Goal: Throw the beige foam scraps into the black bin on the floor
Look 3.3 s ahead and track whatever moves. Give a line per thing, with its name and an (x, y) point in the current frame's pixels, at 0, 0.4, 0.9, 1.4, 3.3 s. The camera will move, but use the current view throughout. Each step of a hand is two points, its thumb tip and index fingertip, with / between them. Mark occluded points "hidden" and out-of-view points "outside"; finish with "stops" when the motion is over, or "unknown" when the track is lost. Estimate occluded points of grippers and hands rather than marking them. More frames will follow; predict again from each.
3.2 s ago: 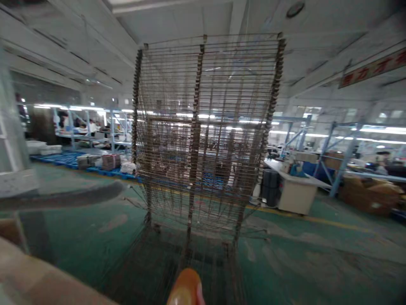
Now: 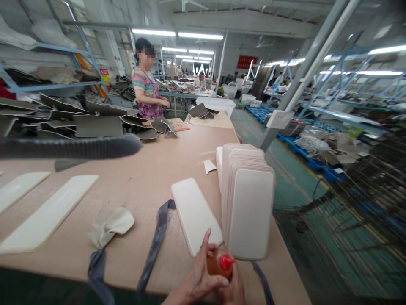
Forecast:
amber glue bottle with red cap: (220, 264) (218, 265) (215, 266) (211, 267) hidden
crumpled beige foam scraps: (111, 225) (111, 225) (91, 223) (48, 200) hidden
blue-gray fabric strip: (155, 241) (155, 241) (155, 241) (122, 256) outside
left hand: (223, 287)/(209, 235) (140, 254)/(138, 237) (93, 232)/(81, 225) (66, 211)/(63, 207) unknown

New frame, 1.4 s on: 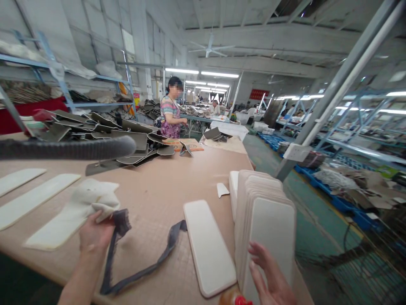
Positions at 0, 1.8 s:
blue-gray fabric strip: (143, 267) outside

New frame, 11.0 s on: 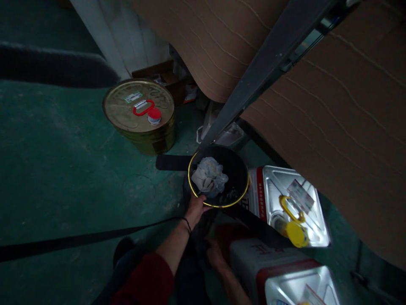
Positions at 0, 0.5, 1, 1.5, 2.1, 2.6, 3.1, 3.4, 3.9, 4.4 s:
dark gray fabric strip: hidden hidden (200, 197) (195, 198) (190, 188) (193, 194) stops
black rounded panel with white edging: (173, 163) (173, 163) (173, 163) (173, 163) (173, 163) (170, 163) (154, 168) (161, 187) (158, 214) (226, 205)
left hand: (208, 196)/(204, 189) (202, 204)/(195, 194) (173, 243)/(172, 231) (207, 222)/(218, 202) (212, 189)/(211, 172) unknown

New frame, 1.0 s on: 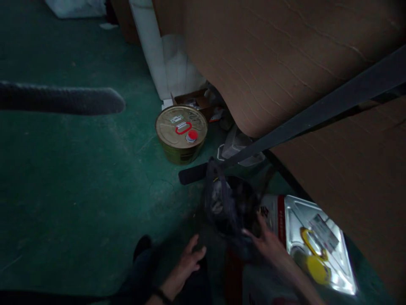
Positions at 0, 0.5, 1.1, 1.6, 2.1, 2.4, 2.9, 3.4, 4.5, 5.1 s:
dark gray fabric strip: (223, 212) (218, 212) (214, 202) (217, 208) (217, 208) (217, 208) (217, 208) (217, 208) (212, 207) (235, 210)
black rounded panel with white edging: (193, 174) (193, 174) (193, 174) (195, 174) (185, 178) (190, 195) (191, 219) (251, 223) hidden hidden
left hand: (204, 247)/(199, 237) (234, 235)/(245, 220) (242, 207)/(241, 192) unknown
right hand: (250, 234)/(256, 218) (238, 228)/(235, 225) (250, 214)/(250, 200) (177, 180)/(186, 173) (191, 177)/(194, 175) (210, 196)/(213, 192) (220, 229)/(219, 224) (276, 284)/(273, 268) (216, 205)/(224, 193) (254, 249)/(256, 240)

